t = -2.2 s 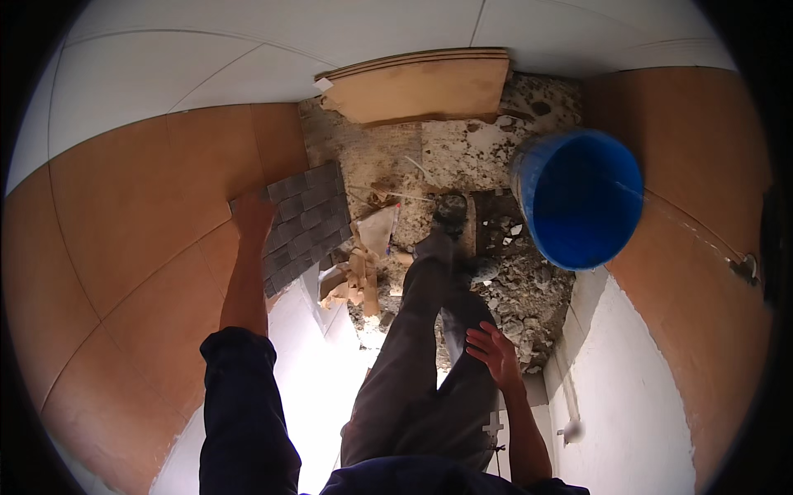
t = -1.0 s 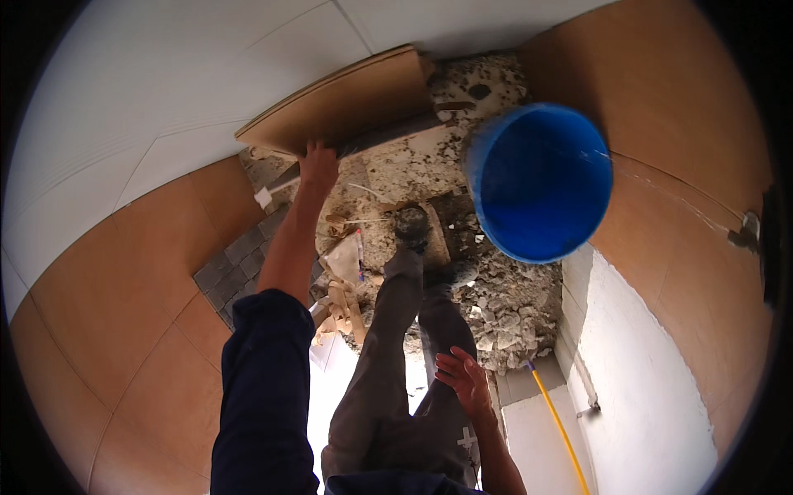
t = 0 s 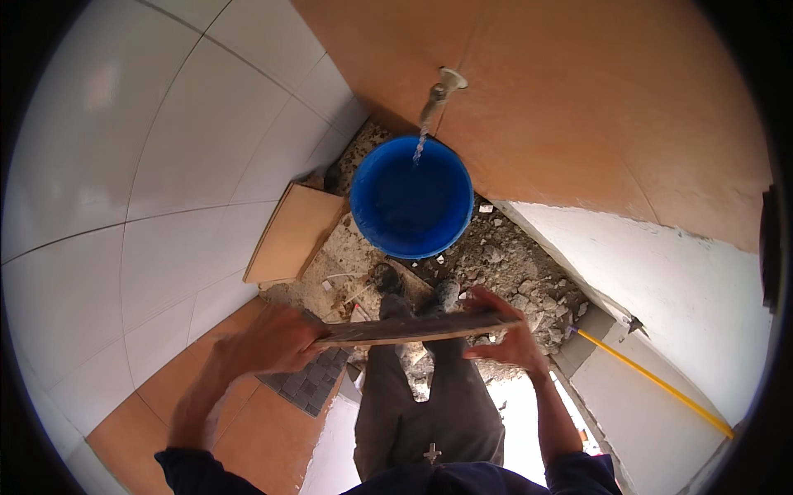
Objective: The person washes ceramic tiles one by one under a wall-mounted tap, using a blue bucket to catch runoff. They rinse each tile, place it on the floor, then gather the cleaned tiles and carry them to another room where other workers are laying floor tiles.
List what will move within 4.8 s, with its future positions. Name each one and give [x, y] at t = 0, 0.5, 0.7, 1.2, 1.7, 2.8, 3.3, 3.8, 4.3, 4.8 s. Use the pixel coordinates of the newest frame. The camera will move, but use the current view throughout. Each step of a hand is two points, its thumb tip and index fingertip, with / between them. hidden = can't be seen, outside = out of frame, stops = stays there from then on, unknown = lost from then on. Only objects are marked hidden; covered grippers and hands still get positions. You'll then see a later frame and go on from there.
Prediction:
ceramic tile with dark brick-pattern face and tan back: [415, 329] [422, 280] [428, 259] [426, 224] [428, 209] [423, 201] [426, 208] [393, 205] [343, 212] [359, 198]
left hand: [324, 347]/[315, 343] [416, 240]/[406, 222] [428, 214]/[423, 198] [407, 168]/[405, 143] [378, 160]/[369, 151] [417, 132]/[428, 143] [380, 161]/[369, 147] [326, 171]/[318, 169] [257, 222]/[251, 224] [253, 210]/[253, 209]
right hand: [468, 353]/[474, 295] [483, 320]/[483, 311] [480, 297]/[478, 293] [490, 251]/[476, 253] [504, 237]/[488, 246] [402, 156]/[409, 149] [485, 243]/[491, 247] [474, 228]/[478, 226] [427, 191]/[429, 189] [438, 183]/[439, 179]

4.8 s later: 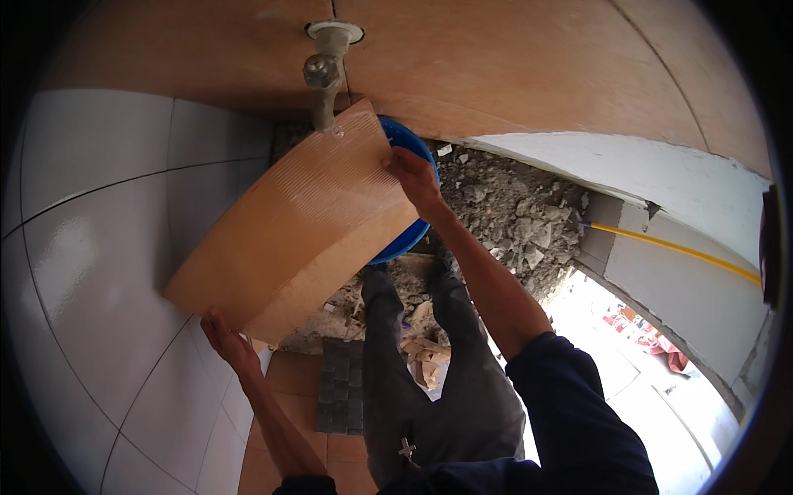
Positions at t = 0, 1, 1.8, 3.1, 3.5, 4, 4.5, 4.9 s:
ceramic tile with dark brick-pattern face and tan back: [307, 229] [364, 168] [430, 187] [429, 244] [427, 268] [430, 275] [428, 288] [447, 339]
left hand: [212, 312]/[212, 305] [201, 168]/[206, 154] [306, 122]/[308, 123] [327, 153]/[318, 163] [379, 145]/[372, 143] [339, 142]/[320, 144] [354, 124]/[349, 121] [390, 323]/[369, 257]
right hand: [384, 162]/[383, 156] [476, 180]/[472, 168] [531, 234]/[532, 215] [531, 234]/[514, 232] [530, 316]/[507, 306] [515, 345]/[496, 334] [508, 369]/[491, 355] [524, 385]/[520, 365]

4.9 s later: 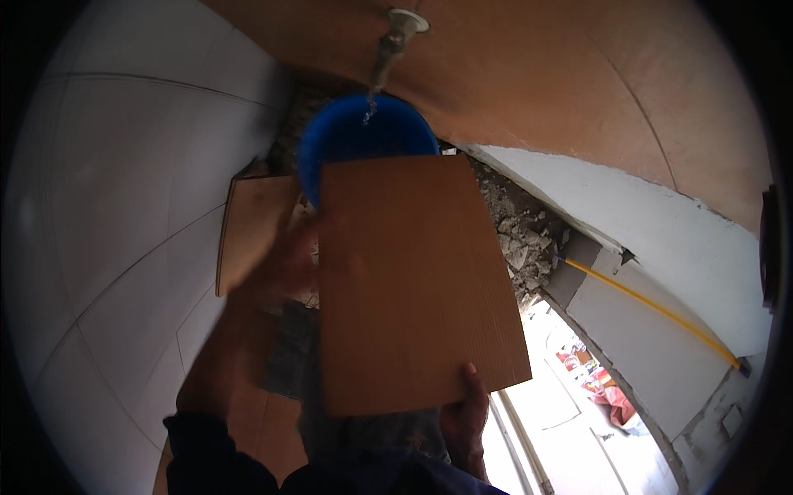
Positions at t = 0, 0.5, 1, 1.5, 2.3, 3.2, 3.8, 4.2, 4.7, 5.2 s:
ceramic tile with dark brick-pattern face and tan back: [415, 282] [395, 348] [273, 429] [285, 383] [304, 359] [298, 353] stops
left hand: [363, 272]/[359, 212] [438, 417]/[426, 384] [343, 449]/[327, 444] [303, 404]/[302, 406] [318, 375]/[323, 379] [316, 385]/[308, 394] [256, 268]/[227, 267] [250, 248]/[221, 243] [241, 254]/[235, 254] [242, 254]/[228, 249]
right hand: [472, 368]/[471, 353] [479, 386]/[484, 359] [304, 459]/[302, 439] [428, 324]/[429, 308] [444, 304]/[447, 295] [447, 301]/[450, 298] [440, 312]/[442, 310] [445, 313]/[446, 313] [442, 310]/[442, 310] [438, 310]/[438, 311]

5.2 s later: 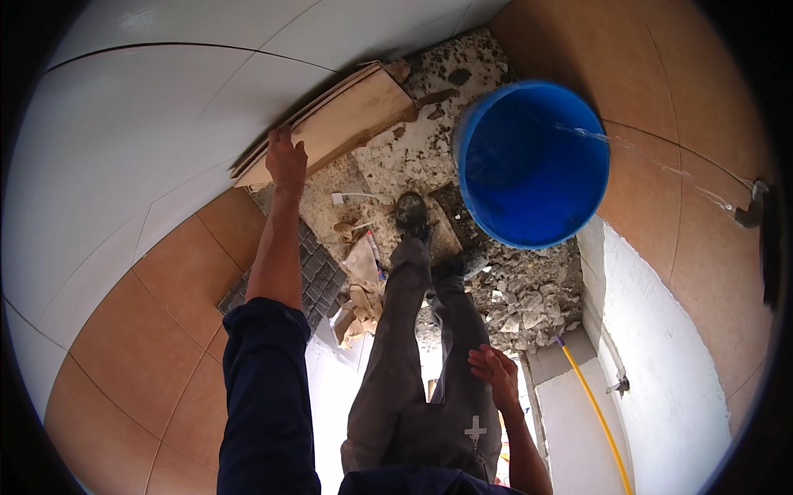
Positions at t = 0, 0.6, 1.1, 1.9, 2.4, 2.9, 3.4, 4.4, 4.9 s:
ceramic tile with dark brick-pattern face and tan back: [335, 125] [333, 121] [339, 153] [328, 259] [476, 306] [502, 223] [488, 205] [497, 178] [468, 142]
left hand: [302, 143]/[289, 125] [306, 139]/[285, 119] [321, 167]/[311, 156] [274, 339]/[266, 330] [552, 393]/[552, 359] [592, 240]/[599, 203] [617, 145]/[609, 140] [532, 94]/[512, 76] [487, 19]/[457, 20]
right hand: [492, 353]/[483, 348] [483, 351]/[474, 347] [485, 357]/[476, 352] [489, 380]/[536, 335] [552, 408]/[559, 382] [570, 316]/[559, 303] [580, 269]/[565, 263] [595, 245]/[578, 240] [608, 210]/[586, 200]

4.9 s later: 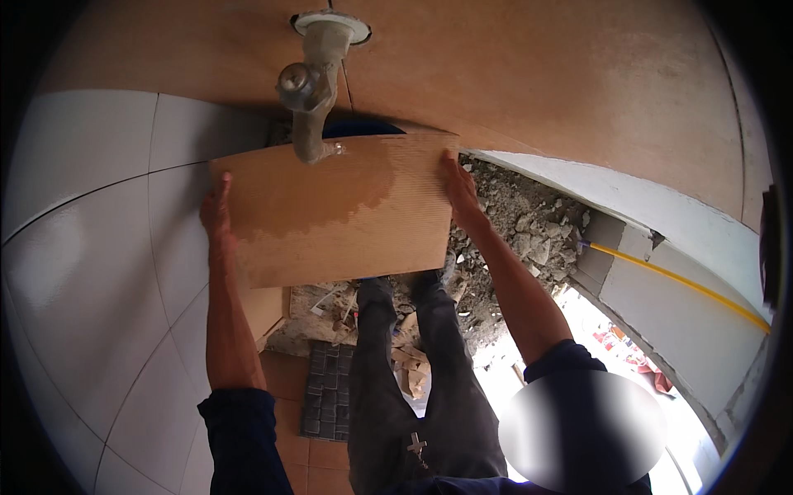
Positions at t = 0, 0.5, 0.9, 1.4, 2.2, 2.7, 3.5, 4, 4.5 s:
ceramic tile with dark brick-pattern face and tan back: [337, 210] [314, 182] [344, 174] [413, 195] [399, 203] [290, 264] [262, 286] [285, 272] [294, 243]
left hand: [227, 173]/[229, 179] [170, 160]/[176, 153] [191, 138]/[199, 122] [293, 114]/[295, 112] [235, 172]/[235, 160] [151, 334]/[146, 314] [170, 412]/[170, 385] [171, 385]/[177, 361] [149, 333]/[157, 309]
right hand: [451, 154]/[437, 162] [477, 151]/[458, 146] [524, 184]/[501, 176] [571, 248]/[547, 243] [577, 221]/[551, 220] [407, 150]/[389, 156] [346, 132]/[320, 140] [358, 141]/[339, 147] [401, 127]/[380, 122]

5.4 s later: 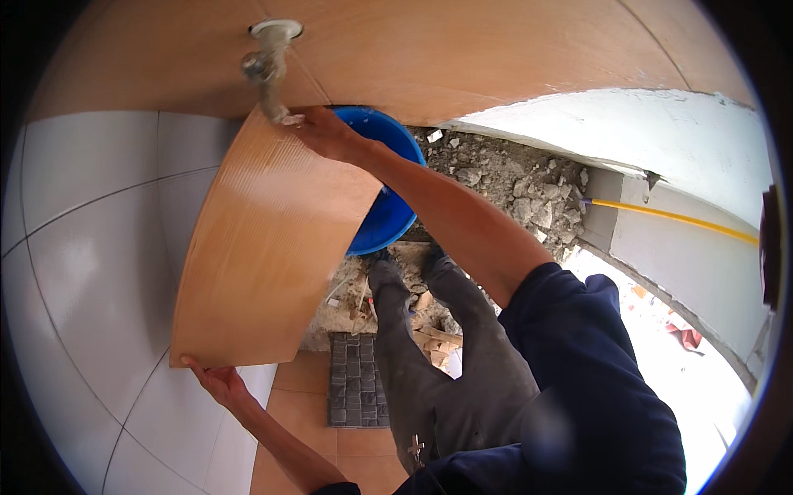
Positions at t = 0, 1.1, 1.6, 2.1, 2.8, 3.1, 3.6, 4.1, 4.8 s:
ceramic tile with dark brick-pattern face and tan back: [273, 241] [364, 232] [394, 210] [383, 223] [431, 229] [480, 251] [376, 361] [305, 430] [351, 405]
left hand: [182, 358]/[190, 339] [232, 197]/[243, 203] [272, 135]/[276, 143] [310, 111]/[300, 111] [310, 243]/[307, 238] [433, 321]/[390, 288] [553, 407]/[452, 400] [388, 433]/[380, 439] [375, 424]/[375, 425]
right hand: [275, 125]/[280, 121] [449, 182]/[438, 176] [499, 192]/[488, 186] [495, 215]/[484, 206] [547, 254]/[540, 235] [580, 299]/[582, 266] [450, 435]/[451, 409] [354, 456]/[326, 440] [406, 333]/[401, 311]

